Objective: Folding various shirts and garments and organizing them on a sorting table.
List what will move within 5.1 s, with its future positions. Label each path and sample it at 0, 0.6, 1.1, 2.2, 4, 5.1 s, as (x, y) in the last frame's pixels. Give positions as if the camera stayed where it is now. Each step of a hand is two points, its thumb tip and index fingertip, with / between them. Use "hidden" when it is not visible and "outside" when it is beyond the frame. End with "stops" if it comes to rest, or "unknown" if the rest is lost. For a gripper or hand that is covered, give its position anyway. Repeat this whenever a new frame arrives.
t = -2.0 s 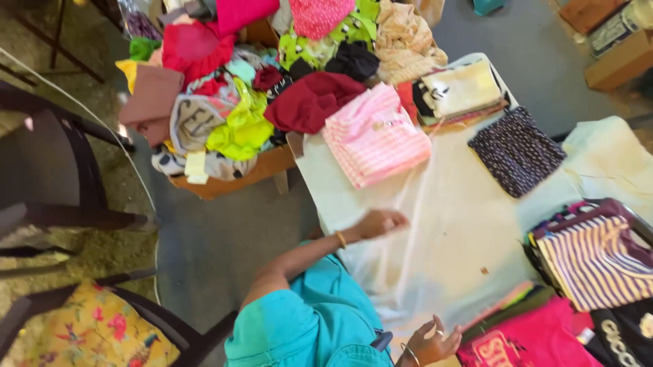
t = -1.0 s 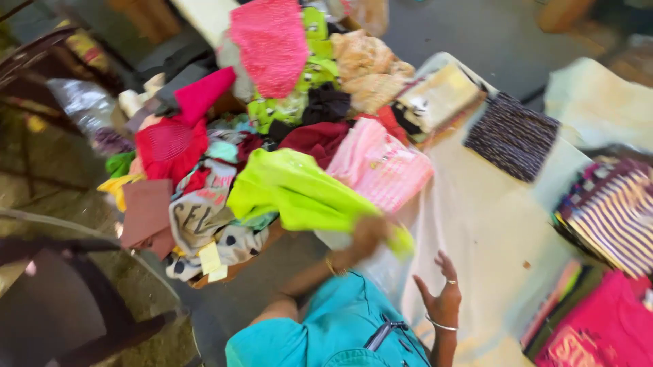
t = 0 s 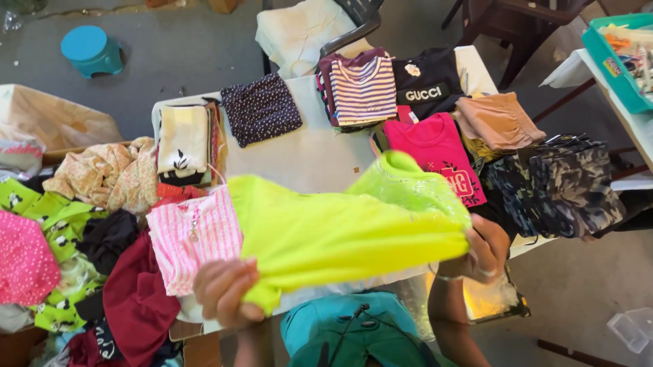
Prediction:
neon green long-sleeved shirt: (347, 232) (307, 220) (310, 220) (295, 242) (272, 97) (294, 202)
left hand: (256, 297)/(251, 263) (299, 279)/(289, 285) (327, 282)/(320, 273) (326, 276)/(321, 247) (138, 55)/(116, 45) (224, 308)/(229, 292)
right hand: (442, 219)/(456, 221) (376, 252)/(381, 237) (361, 212)/(368, 203) (325, 275)/(331, 261) (434, 63)/(437, 59) (393, 241)/(388, 236)

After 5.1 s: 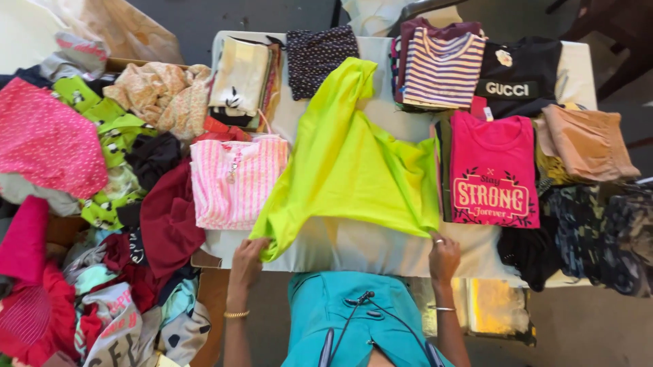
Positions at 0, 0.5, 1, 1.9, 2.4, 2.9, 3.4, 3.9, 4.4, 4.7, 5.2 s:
neon green long-sleeved shirt: (347, 173) (353, 180) (357, 176) (382, 179) (374, 176) (358, 177) (366, 159) (365, 74) (354, 182) (353, 189) (354, 172)
left hand: (258, 253)/(266, 241) (343, 235)/(341, 231) (418, 247)/(422, 242) (429, 257)/(438, 252) (324, 253)/(316, 232) (288, 246)/(276, 240) (203, 158)/(195, 146) (26, 19)/outside (186, 282)/(181, 270) (207, 243)/(197, 231) (289, 82)/(279, 76)
right hand: (434, 240)/(430, 233) (426, 191)/(431, 189) (436, 160)/(440, 158) (482, 144)/(491, 146) (429, 222)/(448, 209) (419, 250)/(431, 248) (472, 178)/(480, 168) (543, 109)/(537, 112) (435, 249)/(432, 247) (425, 261)/(422, 260) (448, 220)/(443, 212)

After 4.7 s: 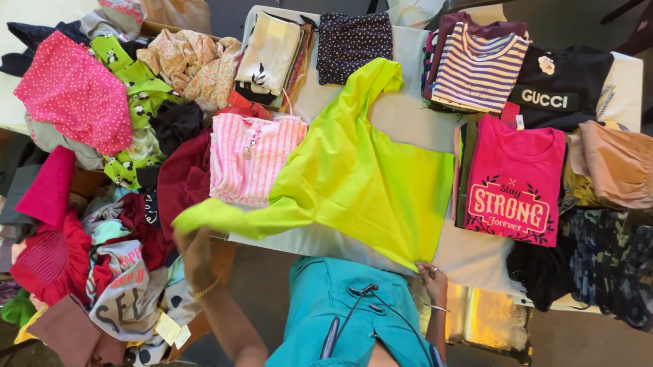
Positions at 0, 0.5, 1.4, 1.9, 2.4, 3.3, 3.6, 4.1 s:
neon green long-sleeved shirt: (357, 183) (360, 167) (364, 166) (402, 107) (369, 156) (361, 188) (373, 181) (365, 193)
left hand: (209, 219)/(200, 206) (306, 70)/(297, 63) (298, 184)/(289, 172) (313, 69)/(300, 59) (263, 158)/(258, 146) (278, 189)/(274, 174) (334, 128)/(332, 113) (382, 87)/(374, 73)
right hand: (420, 264)/(417, 263) (448, 226)/(444, 218) (429, 226)/(433, 229) (525, 122)/(537, 117) (456, 228)/(457, 227) (421, 257)/(431, 255) (422, 254)/(438, 243) (438, 202)/(444, 194)

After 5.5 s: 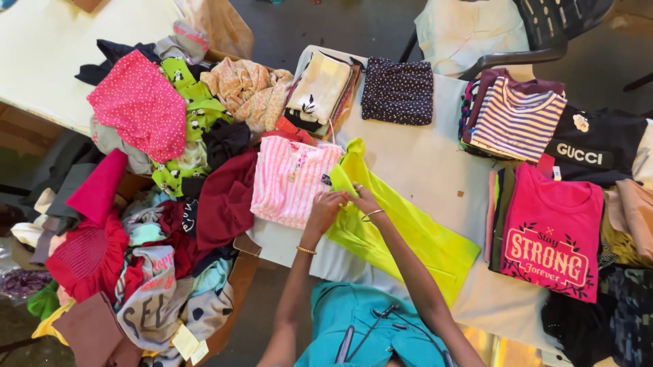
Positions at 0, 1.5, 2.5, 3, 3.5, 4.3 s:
neon green long-sleeved shirt: (398, 229) (389, 222) (394, 220) (383, 211) (396, 220) (391, 219)
left hand: (340, 207)/(344, 199) (323, 220)/(319, 211) (325, 217)/(320, 207) (327, 214)/(321, 198) (326, 217)/(330, 202) (324, 215)/(327, 201)
right hand: (345, 193)/(353, 182) (353, 131)/(356, 128) (346, 134)/(352, 131) (431, 222)/(435, 209) (443, 260)/(454, 260) (456, 260)/(459, 259)

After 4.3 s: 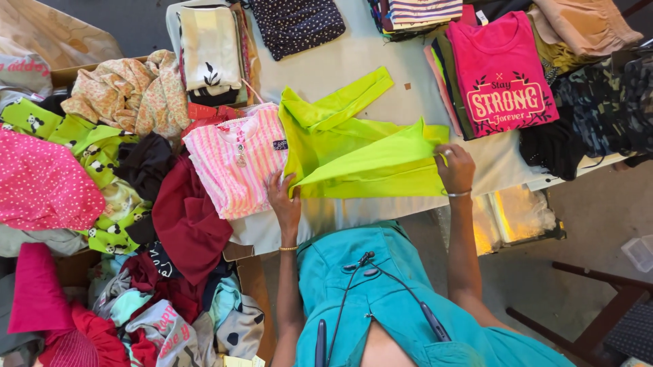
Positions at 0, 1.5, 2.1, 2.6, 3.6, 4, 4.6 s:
neon green long-sleeved shirt: (359, 155) (362, 154) (362, 160) (359, 156) (368, 158) (371, 164) (380, 161)
left hand: (298, 189)/(293, 174) (302, 196)/(301, 185) (303, 194)/(297, 185) (300, 194)/(297, 183) (315, 167)/(309, 159) (314, 144)/(302, 132) (296, 143)/(301, 136)
right hand: (434, 157)/(435, 154) (439, 178)/(451, 171) (411, 177)/(426, 169) (418, 170)/(439, 159) (360, 81)/(366, 75) (351, 95)/(351, 86) (337, 183)/(335, 172)

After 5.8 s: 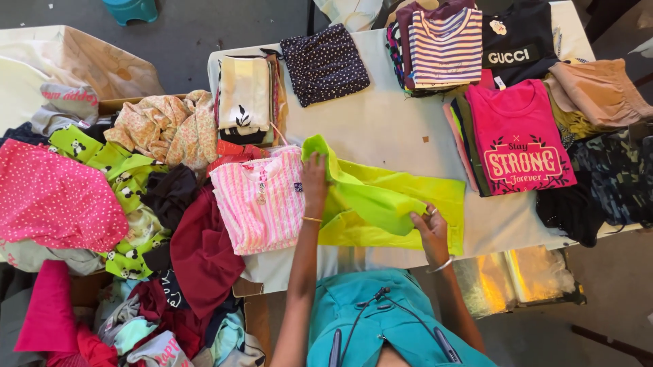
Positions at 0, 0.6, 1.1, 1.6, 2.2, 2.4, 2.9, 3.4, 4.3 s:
neon green long-sleeved shirt: (380, 202) (371, 197) (374, 196) (372, 200) (367, 199) (367, 197) (370, 210) (361, 213) (434, 210)
left hand: (322, 174)/(319, 152) (299, 142)/(300, 140) (294, 143)/(294, 139) (297, 143)/(295, 141) (337, 177)/(332, 165) (391, 229)/(390, 218) (437, 267)/(437, 248) (451, 265)/(452, 248) (531, 249)/(520, 246)
right hand: (414, 216)/(416, 203) (406, 199)/(391, 192) (407, 230)/(403, 223) (423, 197)/(429, 195) (438, 202)/(460, 196) (443, 199)/(464, 192) (417, 188)/(431, 173) (421, 192)/(432, 182) (496, 162)/(497, 155)

